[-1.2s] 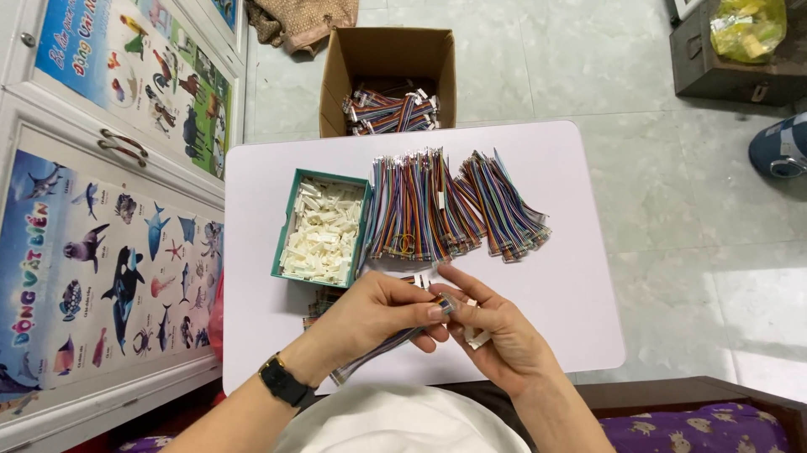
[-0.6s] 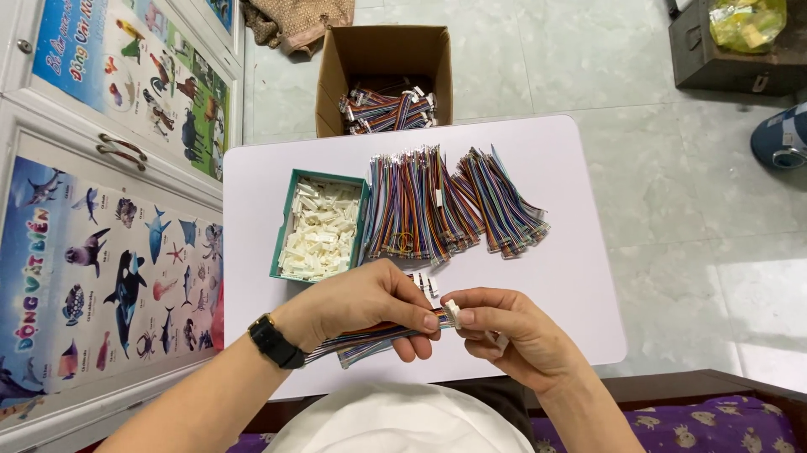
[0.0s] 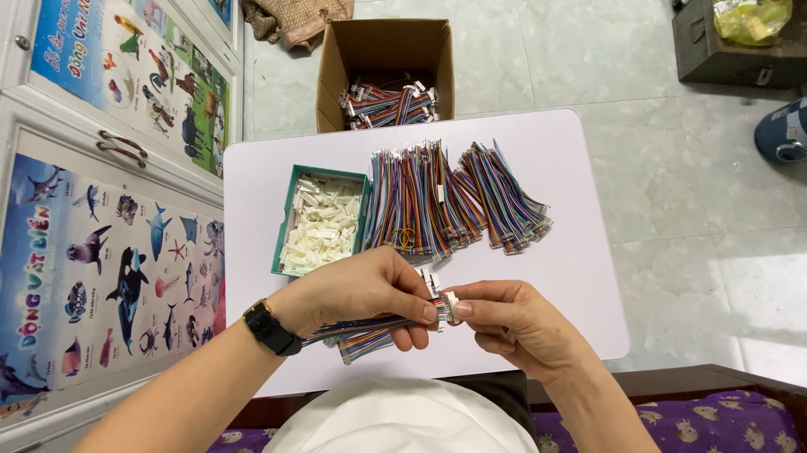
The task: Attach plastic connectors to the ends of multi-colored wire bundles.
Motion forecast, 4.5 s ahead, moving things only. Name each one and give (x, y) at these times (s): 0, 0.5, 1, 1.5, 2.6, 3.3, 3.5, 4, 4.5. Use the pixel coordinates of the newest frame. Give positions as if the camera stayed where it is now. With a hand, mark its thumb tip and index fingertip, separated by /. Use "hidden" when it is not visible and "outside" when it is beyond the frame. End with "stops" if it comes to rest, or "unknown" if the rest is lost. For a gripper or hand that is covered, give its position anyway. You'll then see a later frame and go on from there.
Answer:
multi-colored wire ribbon: (368, 325) (373, 324) (370, 319) (374, 311) (370, 277) (398, 281) (403, 286) (404, 286) (394, 286)
white plastic connector: (451, 307) (446, 297) (442, 300) (446, 290) (448, 277) (467, 271) (474, 273) (472, 272) (464, 273)
handful of white plastic connectors: (492, 315) (488, 304) (485, 302) hidden (490, 316) (511, 307) (519, 308) (521, 305) hidden
left hand: (430, 319)/(432, 329) (435, 316)/(430, 326) (430, 311)/(419, 335) (427, 303)/(417, 316) (426, 287)/(429, 276) (455, 281)/(456, 276) (464, 285)/(463, 279) (471, 286)/(470, 281) (460, 287)/(461, 279)
right hand: (461, 309)/(446, 298) (452, 307)/(447, 298) (442, 313)/(438, 302) (454, 295)/(448, 285) (456, 279)/(447, 273) (478, 271)/(464, 267) (484, 271)/(470, 269) (480, 269)/(470, 268) (472, 275)/(466, 275)

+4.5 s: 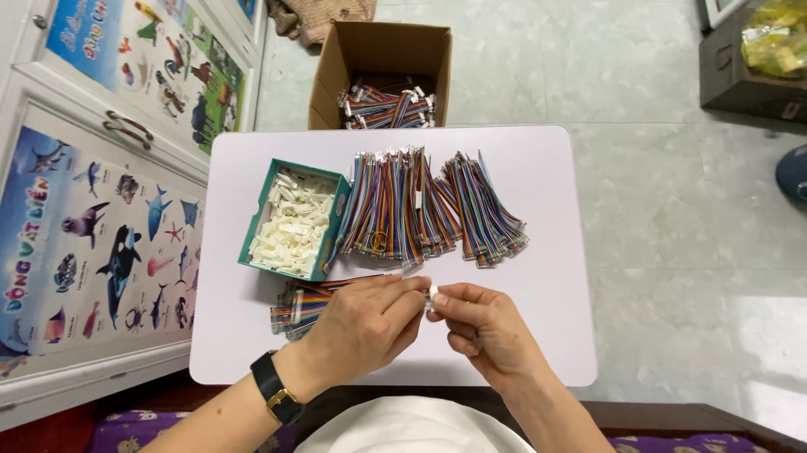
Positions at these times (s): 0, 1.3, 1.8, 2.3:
multi-colored wire ribbon: hidden (423, 250) (404, 307) (390, 316)
left hand: (418, 311)/(419, 303) (427, 246)/(442, 248) (435, 261)/(443, 264) (423, 276)/(430, 282)
right hand: (440, 300)/(435, 299) (437, 292)/(437, 302) (468, 258)/(444, 274) (443, 244)/(428, 263)

